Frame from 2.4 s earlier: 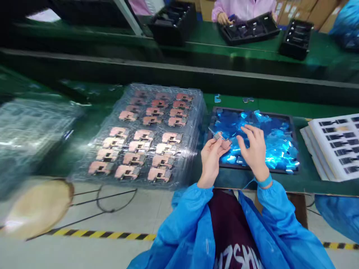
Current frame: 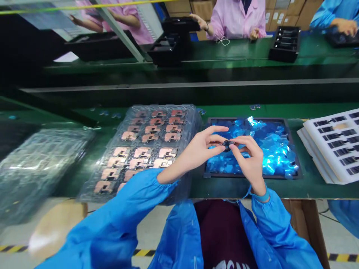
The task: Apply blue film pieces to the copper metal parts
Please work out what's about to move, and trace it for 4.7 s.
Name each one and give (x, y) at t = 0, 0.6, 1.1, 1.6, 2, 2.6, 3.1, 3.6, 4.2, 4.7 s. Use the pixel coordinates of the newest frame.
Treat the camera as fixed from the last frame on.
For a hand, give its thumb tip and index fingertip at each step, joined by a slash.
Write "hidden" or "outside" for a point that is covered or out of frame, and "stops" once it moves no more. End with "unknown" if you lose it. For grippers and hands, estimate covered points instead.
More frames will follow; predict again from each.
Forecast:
copper metal part: (227, 144) (223, 155) (222, 161) (214, 155) (211, 155) (127, 151) (132, 119) (132, 126) stops
copper metal part: (255, 107) (255, 107) (255, 107) (255, 107) (255, 107) (255, 107) (255, 107) (255, 107) (276, 111) (246, 149)
left hand: (228, 148)/(230, 131) (218, 158)/(220, 155) (222, 163)/(222, 156) (213, 154)/(213, 150) (212, 150)/(212, 151) (134, 145)/(133, 139) (135, 118)/(139, 119) (240, 104)/(239, 103) (273, 119)/(270, 118) (244, 157)/(240, 155)
right hand: (232, 144)/(229, 143) (230, 150)/(225, 149) (230, 154)/(225, 154) (227, 168)/(222, 170) (240, 142)/(241, 134) (230, 156)/(229, 154) (233, 158)/(230, 157) (241, 160)/(233, 161) (273, 147)/(274, 141) (253, 145)/(245, 148)

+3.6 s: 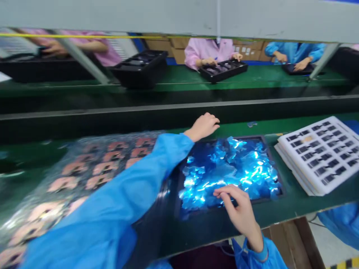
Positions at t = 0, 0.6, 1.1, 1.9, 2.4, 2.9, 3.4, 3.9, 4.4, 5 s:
copper metal part: (252, 124) (251, 133) (224, 182) (204, 188) (194, 182) (157, 212) (81, 150) (84, 153) (87, 157) (87, 157)
copper metal part: (176, 140) (176, 140) (176, 140) (176, 140) (176, 140) (176, 140) (176, 140) (176, 140) (192, 156) (215, 178)
left hand: (218, 126)/(218, 124) (252, 139)/(249, 137) (225, 191)/(221, 187) (204, 189)/(205, 181) (192, 182)/(191, 179) (148, 212)/(148, 210) (82, 146)/(88, 142) (119, 130)/(125, 130) unknown
right hand: (222, 193)/(214, 195) (255, 171)/(255, 163) (233, 175)/(226, 177) (217, 196)/(207, 197) (227, 168)/(226, 162) (208, 189)/(204, 191) (217, 180)/(215, 177) (221, 178)/(217, 176) (232, 182)/(224, 178) (216, 180)/(216, 178)

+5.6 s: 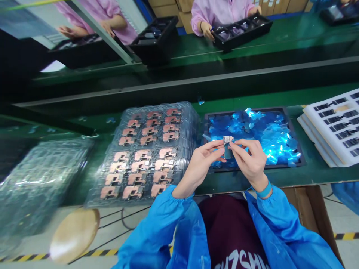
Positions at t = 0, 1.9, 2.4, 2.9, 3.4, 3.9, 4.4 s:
copper metal part: (228, 145) (126, 112) (135, 115) stops
clear plastic tray: (38, 179) (38, 179) (29, 189) (18, 201) (22, 184) (143, 154) (146, 153)
left hand: (227, 149)/(226, 142) (120, 114)/(122, 110) unknown

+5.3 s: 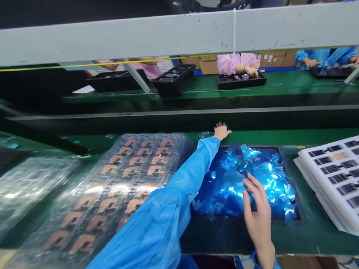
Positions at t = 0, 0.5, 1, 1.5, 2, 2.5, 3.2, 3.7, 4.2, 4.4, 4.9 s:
copper metal part: (227, 147) (232, 164) (215, 195) (212, 195) (210, 197) (203, 187) (132, 221) (127, 240) hidden hidden hidden
copper metal part: hidden hidden (186, 155) (186, 155) (186, 155) (186, 155) (186, 155) (186, 155) (213, 141) (215, 141) (224, 184)
left hand: (231, 132)/(227, 126) (232, 169)/(232, 158) (205, 205)/(205, 206) (204, 206)/(205, 200) (203, 208)/(206, 197) (196, 194)/(197, 190) (108, 234)/(130, 222) (113, 240)/(125, 240) (216, 142)/(218, 138) (214, 142)/(216, 139) (225, 187)/(223, 183)
right hand: (245, 193)/(242, 182) (239, 182)/(243, 167) (209, 205)/(212, 200) (210, 202)/(207, 197) (212, 208)/(204, 209) (233, 181)/(232, 177) (216, 198)/(213, 199) (216, 196)/(212, 199) (230, 197)/(224, 198) (237, 193)/(231, 194) (225, 180)/(228, 179)

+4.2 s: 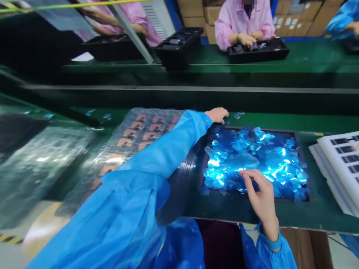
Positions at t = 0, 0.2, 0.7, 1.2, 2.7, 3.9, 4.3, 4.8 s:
copper metal part: (226, 121) (228, 121) (248, 163) (241, 175) (212, 171) hidden hidden hidden
copper metal part: hidden hidden (220, 124) (220, 124) (220, 124) (236, 117) (243, 115) (259, 164)
left hand: (227, 122)/(230, 119) (225, 123)/(227, 119) (244, 167)/(241, 163) (239, 178)/(235, 164) (218, 168)/(211, 166) (233, 118)/(238, 116) (240, 121)/(239, 121) (255, 168)/(251, 165)
right hand: (245, 176)/(240, 177) (252, 173)/(246, 174) (243, 161)/(244, 160) (241, 169)/(239, 162) (222, 172)/(219, 174) (248, 170)/(240, 167) (259, 162)/(257, 153) (258, 163)/(254, 162)

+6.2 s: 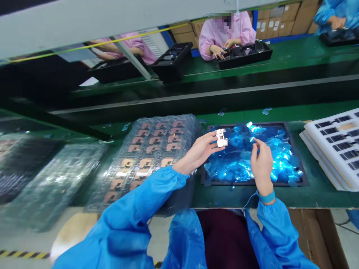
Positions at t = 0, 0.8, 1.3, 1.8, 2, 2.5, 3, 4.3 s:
copper metal part: (221, 137) (179, 154) (199, 153) (161, 168) (164, 165) hidden hidden (165, 165)
copper metal part: (266, 111) (266, 111) (266, 111) (266, 111) (266, 111) (266, 111) (289, 104) (224, 163)
left hand: (221, 138)/(222, 134) (185, 152)/(179, 153) (204, 151)/(197, 153) (163, 166)/(163, 165) (164, 166)/(166, 167) (256, 118)/(253, 119) (281, 114)/(277, 109) (229, 156)/(230, 152)
right hand: (255, 146)/(253, 141) (214, 153)/(215, 143) (211, 152)/(208, 158) (230, 147)/(227, 148) (236, 146)/(231, 147) (256, 147)/(249, 145) (263, 148)/(260, 144) (235, 151)/(230, 151)

